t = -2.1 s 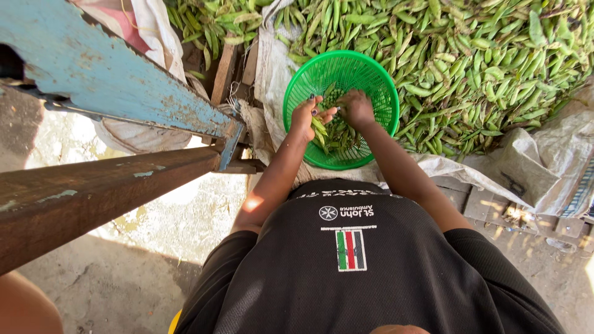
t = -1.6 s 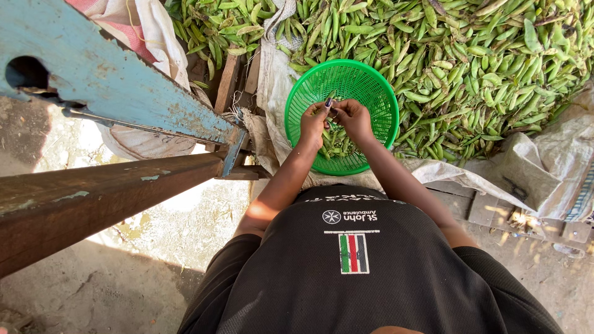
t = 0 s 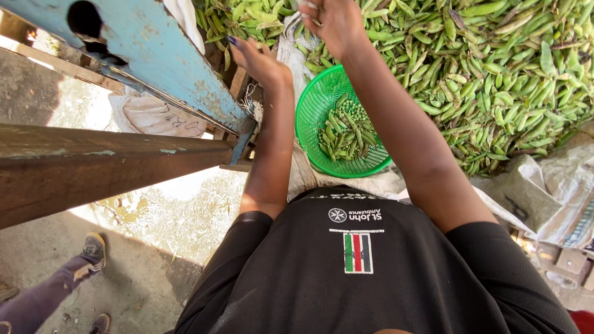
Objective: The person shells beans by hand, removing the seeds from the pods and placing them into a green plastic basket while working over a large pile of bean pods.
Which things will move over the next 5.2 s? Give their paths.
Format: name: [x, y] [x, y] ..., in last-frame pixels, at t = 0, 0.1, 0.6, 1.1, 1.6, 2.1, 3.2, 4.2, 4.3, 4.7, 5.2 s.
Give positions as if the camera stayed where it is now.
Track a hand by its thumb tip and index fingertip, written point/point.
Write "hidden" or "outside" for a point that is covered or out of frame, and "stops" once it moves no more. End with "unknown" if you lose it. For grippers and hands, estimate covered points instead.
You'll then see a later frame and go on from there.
slender green bean pod: hidden hidden hidden [361, 117] [354, 116] [339, 103] [347, 104] [348, 102] [347, 103] [346, 110] [343, 114]
left hand: [233, 39]/[235, 40] [266, 46]/[270, 45] [345, 145]/[340, 124] [349, 113]/[351, 118] [346, 122]/[347, 118] [343, 111]/[347, 109] [353, 111]/[355, 109] [349, 106]/[353, 103] [349, 102]/[351, 103] [354, 110]/[352, 110] [337, 98]/[337, 101]
right hand: outside [339, 22]/[333, 22] [356, 140]/[366, 124] [357, 121]/[363, 116] [361, 118]/[364, 114] [362, 111]/[361, 110] [357, 118]/[353, 122] [359, 110]/[350, 106] [358, 111]/[350, 108] [354, 117]/[352, 123] [356, 120]/[352, 117]

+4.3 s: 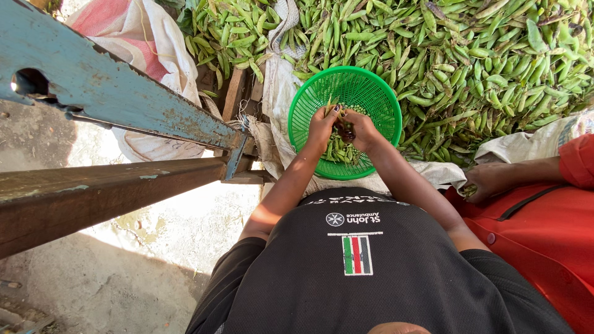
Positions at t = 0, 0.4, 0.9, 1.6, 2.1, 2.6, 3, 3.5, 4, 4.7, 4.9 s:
left hand: [337, 107]/[339, 108] [343, 115]/[341, 114] [323, 105]/[325, 108] [335, 105]/[338, 102] [353, 106]/[354, 97] [345, 106]/[355, 100] [347, 101]/[354, 95] [345, 97]/[354, 94] [347, 98]/[351, 94] [316, 101]/[317, 105] [327, 108]/[327, 107]
right hand: [346, 115]/[338, 113] [345, 121]/[344, 127] [347, 123]/[343, 120] [352, 102]/[348, 104] [351, 106]/[345, 110] [347, 111]/[346, 116] [352, 101]/[347, 106] [353, 105]/[348, 105] [350, 110]/[346, 113] [343, 158]/[344, 145] [346, 138]/[348, 132]

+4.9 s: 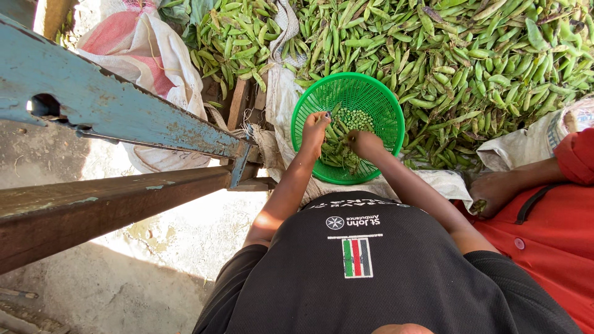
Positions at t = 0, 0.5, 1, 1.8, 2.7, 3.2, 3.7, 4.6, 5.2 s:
green bean pod: [347, 138] [350, 102] [355, 96] [350, 100] [331, 135] hidden hidden hidden hidden
left hand: [327, 115]/[327, 114] [340, 100]/[346, 101] [355, 98]/[358, 89] [343, 93]/[354, 90] [330, 108]/[331, 109] [331, 119]/[331, 118] [337, 114]/[335, 115] [337, 111]/[343, 110] [341, 117]/[345, 112]
right hand: [347, 144]/[349, 138] [349, 108]/[344, 116] [355, 97]/[349, 99] [351, 101]/[347, 100] [334, 153]/[331, 140] [356, 114]/[361, 111] [350, 111]/[342, 120] [344, 116]/[338, 119] [347, 117]/[342, 119]

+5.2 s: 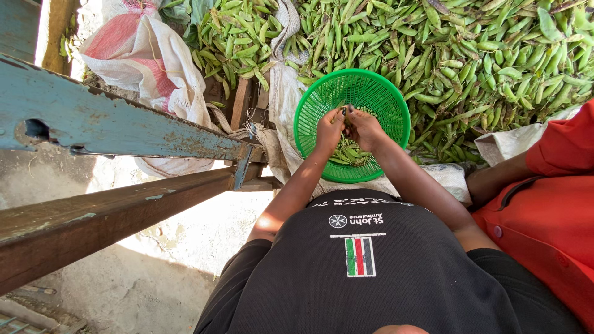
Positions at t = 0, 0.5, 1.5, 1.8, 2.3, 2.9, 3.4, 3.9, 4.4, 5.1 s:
green bean pod: [340, 113] [343, 115] [339, 118] [337, 112] [323, 134] hidden hidden hidden hidden hidden
green bean pod: hidden hidden hidden hidden hidden [367, 113] [353, 111] [347, 122] [346, 107] [343, 113]
left hand: [343, 112]/[347, 108] [349, 120]/[350, 110] [348, 114]/[348, 111] [326, 107]/[331, 107] [304, 112]/[311, 114] [341, 120]/[341, 119] [348, 122]/[347, 121] [348, 127]/[344, 117] [326, 110]/[335, 109] [341, 115]/[342, 115]
right hand: [349, 113]/[343, 115] [351, 111]/[345, 116] [349, 116]/[343, 117] [349, 109]/[345, 107] [345, 161]/[340, 140] [361, 115]/[369, 96] [358, 107]/[359, 97] [354, 118]/[354, 127] [354, 110]/[353, 114] [346, 117]/[339, 117]

